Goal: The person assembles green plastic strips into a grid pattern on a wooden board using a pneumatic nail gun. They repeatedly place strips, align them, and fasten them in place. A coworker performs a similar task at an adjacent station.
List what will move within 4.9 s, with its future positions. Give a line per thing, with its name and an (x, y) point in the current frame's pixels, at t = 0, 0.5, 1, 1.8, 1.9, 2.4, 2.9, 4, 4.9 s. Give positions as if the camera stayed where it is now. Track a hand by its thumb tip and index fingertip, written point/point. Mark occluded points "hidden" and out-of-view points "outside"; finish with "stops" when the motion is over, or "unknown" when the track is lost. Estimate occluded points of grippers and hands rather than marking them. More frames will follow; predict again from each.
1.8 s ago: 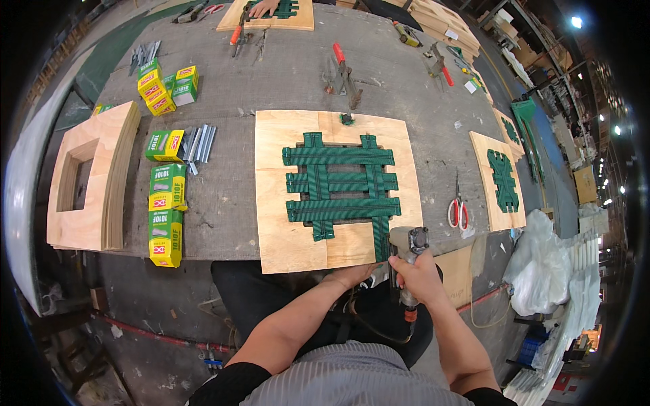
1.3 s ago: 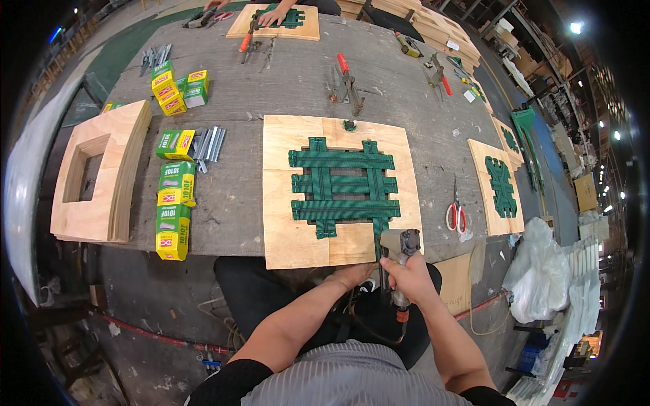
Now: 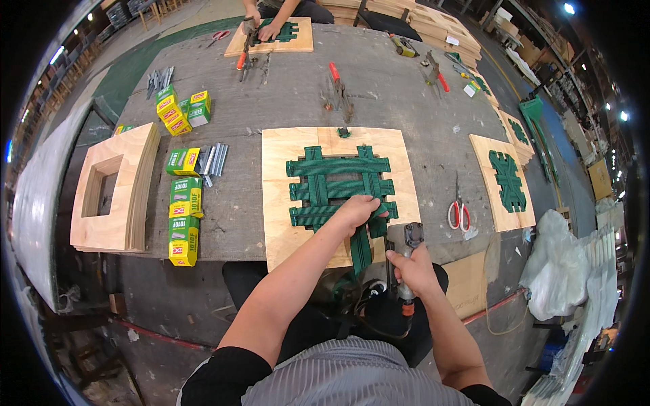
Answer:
gray pneumatic staple gun: (405, 259) (395, 256) (428, 222) (431, 211) stops
red-handled scissors: (458, 206) (458, 206) (458, 206) (463, 209) (461, 207) (419, 240) (410, 241) (461, 211) (461, 211)
long green webbing strip: (361, 247) (362, 248) (356, 248) (370, 253) (356, 262) (358, 256) (353, 255) (365, 243) (340, 214)
left hand: (380, 199)/(385, 206) (380, 198)/(386, 206) (374, 200)/(376, 209) (380, 241)/(370, 240) (382, 230)/(377, 233) (377, 203)/(378, 214) (371, 204)/(373, 215) (368, 234)/(371, 220) (344, 192)/(337, 186)
right hand: (389, 254)/(394, 249) (380, 256)/(386, 249) (425, 205)/(422, 211) (455, 214)/(464, 202) (459, 217)/(466, 202) (416, 256)/(420, 231) (412, 253)/(411, 231) (379, 265)/(377, 245) (342, 218)/(343, 204)

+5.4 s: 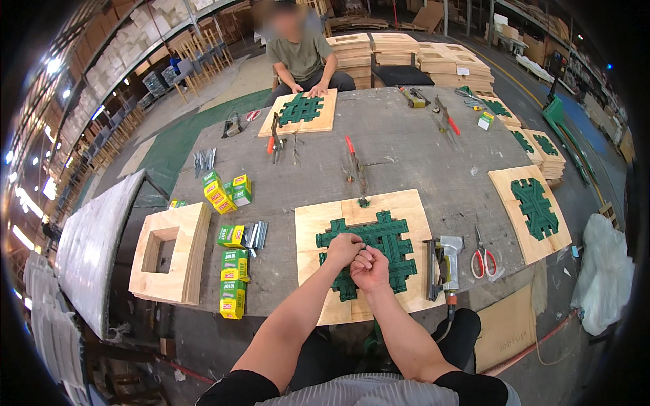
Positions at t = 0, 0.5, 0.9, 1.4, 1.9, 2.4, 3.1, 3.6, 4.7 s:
gray pneumatic staple gun: (448, 264) (448, 264) (448, 264) (448, 264) (448, 264) (448, 264) (448, 264) (448, 264) (386, 231)
long green webbing strip: (365, 262) (369, 264) (365, 266) (370, 276) (372, 278) (374, 280) (374, 279) (375, 278) (380, 277)
left hand: (364, 243)/(360, 240) (358, 213)/(356, 215) (357, 219)/(355, 219) (362, 226)/(359, 226) (361, 230)/(359, 229) (360, 241)/(358, 236) (363, 238)/(358, 222) stops
right hand: (370, 244)/(370, 251) (361, 284)/(364, 271) (356, 294)/(354, 287) (378, 239)/(377, 240) (369, 236)/(371, 231) (370, 239)/(371, 235) (362, 216)/(364, 216) (424, 215)/(426, 214) (378, 217)/(385, 216)

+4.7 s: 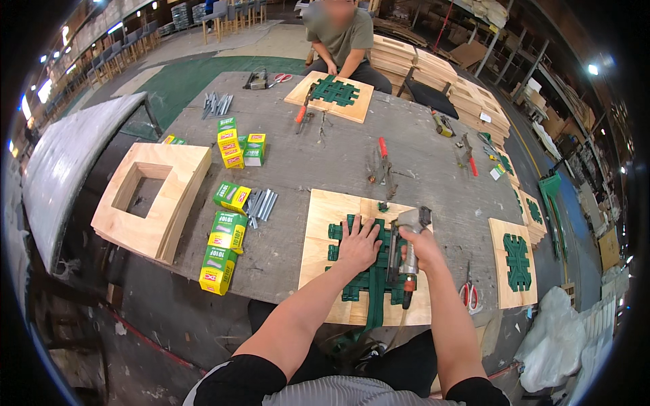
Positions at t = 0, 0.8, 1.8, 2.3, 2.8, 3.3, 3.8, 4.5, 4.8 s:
gray pneumatic staple gun: (408, 244) (393, 237) (386, 233) (401, 238) (442, 271) (454, 281) stops
long green webbing strip: (377, 284) (379, 288) (379, 285) (381, 289) (376, 288) (383, 304) (373, 297) (370, 310) (371, 310)
left hand: (380, 240)/(377, 223) (377, 244)/(377, 227) (371, 239)/(371, 233) (372, 242)/(374, 234) (360, 340)/(364, 335) (376, 338)/(379, 341) (349, 354)/(342, 347) (356, 324)/(382, 305) (355, 323)/(381, 308)
right hand: (401, 227)/(404, 228) (383, 226)/(387, 227) (376, 224)/(381, 226) (387, 227)/(392, 229) (442, 248)/(435, 255) (437, 276)/(436, 279) (374, 303)/(363, 310) (362, 324)/(354, 333) (363, 328)/(355, 337)

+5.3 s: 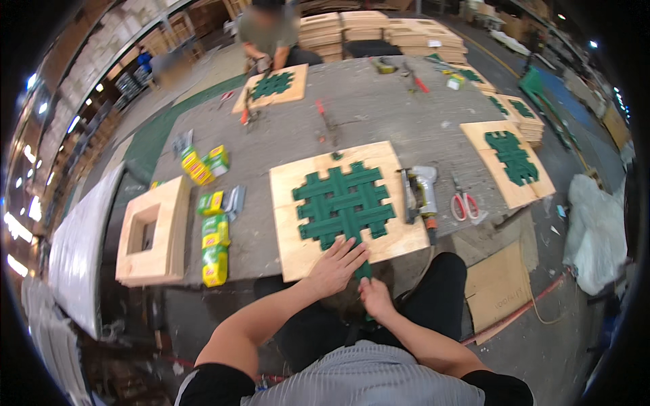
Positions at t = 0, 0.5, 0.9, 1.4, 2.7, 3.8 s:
gray pneumatic staple gun: (424, 192) (424, 192) (424, 192) (424, 192) (424, 195) (365, 250)
long green webbing strip: (360, 254) (351, 248) (348, 249) (347, 249) (359, 251) (366, 249)
left hand: (349, 273)/(366, 251) (355, 285)/(351, 281) (362, 270)/(352, 277) (364, 268)/(368, 266) (375, 269)/(368, 252) (376, 270)/(375, 255)
right hand: (361, 279)/(358, 292) (354, 274)/(354, 283) (353, 275)/(350, 275) (350, 279)/(352, 285) (422, 194)/(430, 194) (367, 260)/(373, 254)

